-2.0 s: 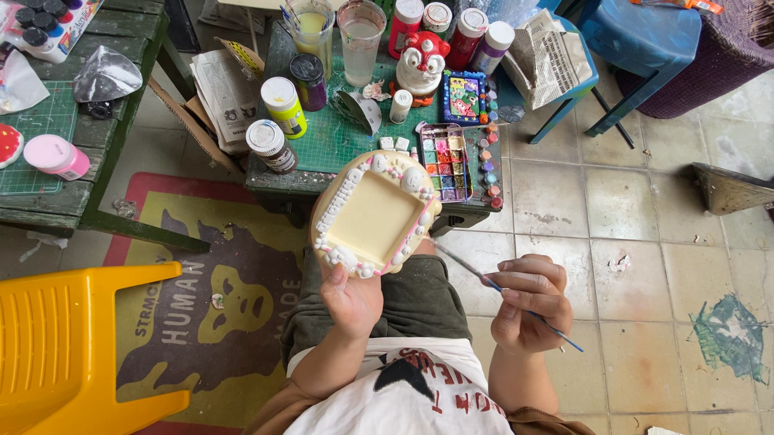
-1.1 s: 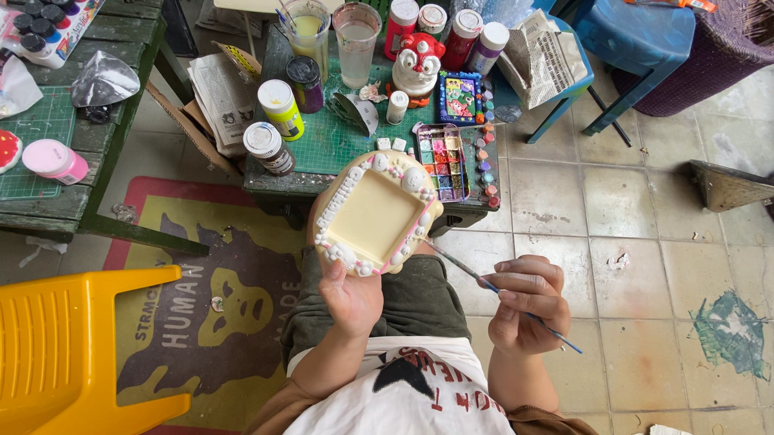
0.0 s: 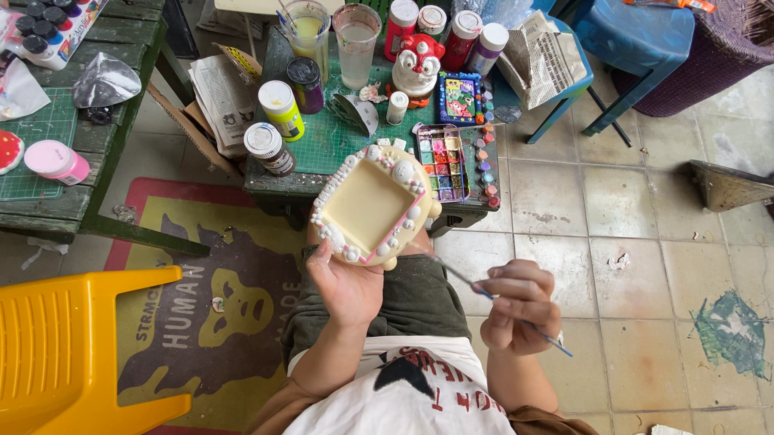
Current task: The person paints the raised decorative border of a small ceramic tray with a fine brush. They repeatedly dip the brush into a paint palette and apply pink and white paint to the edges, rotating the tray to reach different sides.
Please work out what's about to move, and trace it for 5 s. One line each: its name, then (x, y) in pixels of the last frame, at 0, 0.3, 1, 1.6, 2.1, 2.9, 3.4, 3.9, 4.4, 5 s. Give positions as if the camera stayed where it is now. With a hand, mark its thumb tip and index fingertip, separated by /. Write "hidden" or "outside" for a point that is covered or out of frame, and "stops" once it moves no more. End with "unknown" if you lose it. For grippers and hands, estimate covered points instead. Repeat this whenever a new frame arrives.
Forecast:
cream ceramic tray with decorative border: (373, 205) (372, 205) (376, 212) (378, 212) (376, 212) (375, 213) (375, 213) (373, 199) (352, 194) (348, 207)
fine blue paintbrush: (498, 302) (498, 285) (517, 292) (517, 288) (516, 286) (514, 286) (510, 288) (556, 247) (525, 192) (484, 186)
left hand: (320, 244)/(344, 206) (320, 242)/(343, 205) (328, 252)/(342, 209) (333, 258)/(342, 212) (329, 258)/(338, 211) (328, 258)/(338, 211) (328, 259)/(338, 210) (327, 233)/(342, 194) (327, 222)/(320, 190) (324, 228)/(320, 202)
right hand: (503, 306)/(506, 301) (509, 294)/(513, 290) (525, 293)/(533, 288) (525, 289)/(532, 285) (524, 290)/(531, 285) (520, 286)/(526, 284) (512, 290)/(518, 288) (573, 256)/(578, 255) (533, 196)/(534, 195) (482, 187)/(484, 183)

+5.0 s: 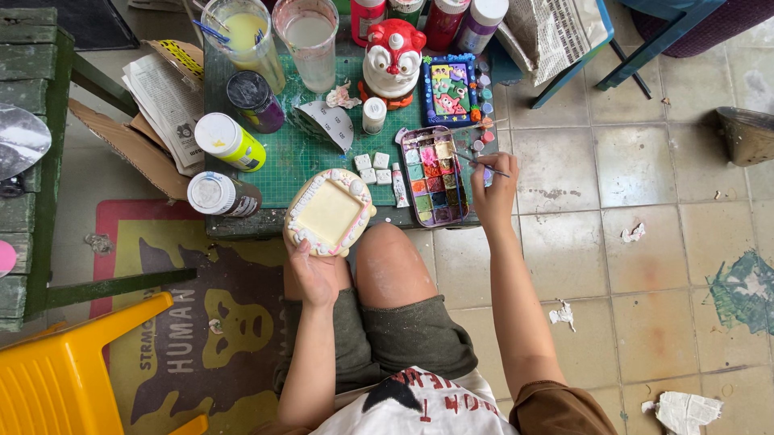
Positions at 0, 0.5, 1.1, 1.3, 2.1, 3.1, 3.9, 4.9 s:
cream ceramic tray with decorative border: (329, 213) (335, 218) (332, 216) (336, 219) (322, 224) (320, 222) (335, 218) (342, 238)
fine blue paintbrush: (481, 164) (476, 164) (519, 209) (527, 243) (482, 160) (469, 158) (517, 214) (513, 380)
left hand: (304, 243)/(297, 208) (308, 246)/(304, 211) (300, 252)/(299, 212) (298, 257)/(303, 215) (283, 265)/(290, 224) (285, 264)/(289, 222) (292, 273)/(299, 222) (309, 315)/(290, 249)
right hand: (480, 166)/(481, 161) (469, 163)/(471, 157) (537, 215)/(537, 215) (553, 248)/(554, 241) (483, 150)/(481, 149) (466, 152)/(467, 149) (540, 229)/(533, 219) (511, 391)/(512, 369)

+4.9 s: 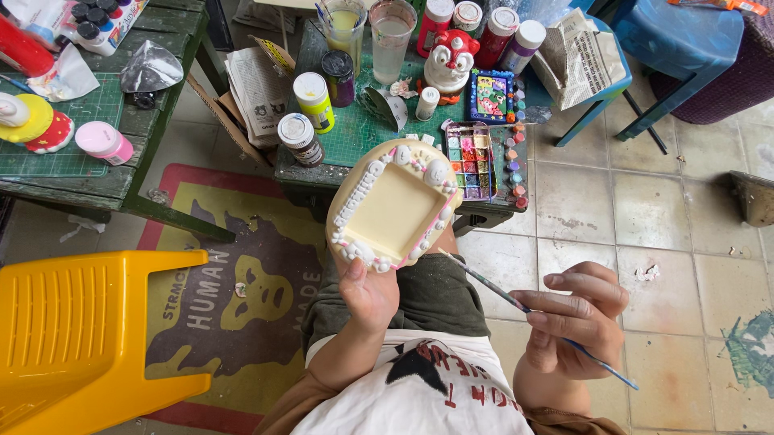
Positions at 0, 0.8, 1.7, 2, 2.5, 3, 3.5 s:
fine blue paintbrush: (537, 318) (512, 319) (503, 324) (545, 303) (538, 295) (531, 299) (530, 298)
right hand: (535, 323)/(537, 312) (508, 319)/(514, 314) (502, 319)/(505, 319) (554, 309)/(551, 300) (542, 296)/(543, 292) (532, 303)/(531, 294) (527, 296)/(530, 292)

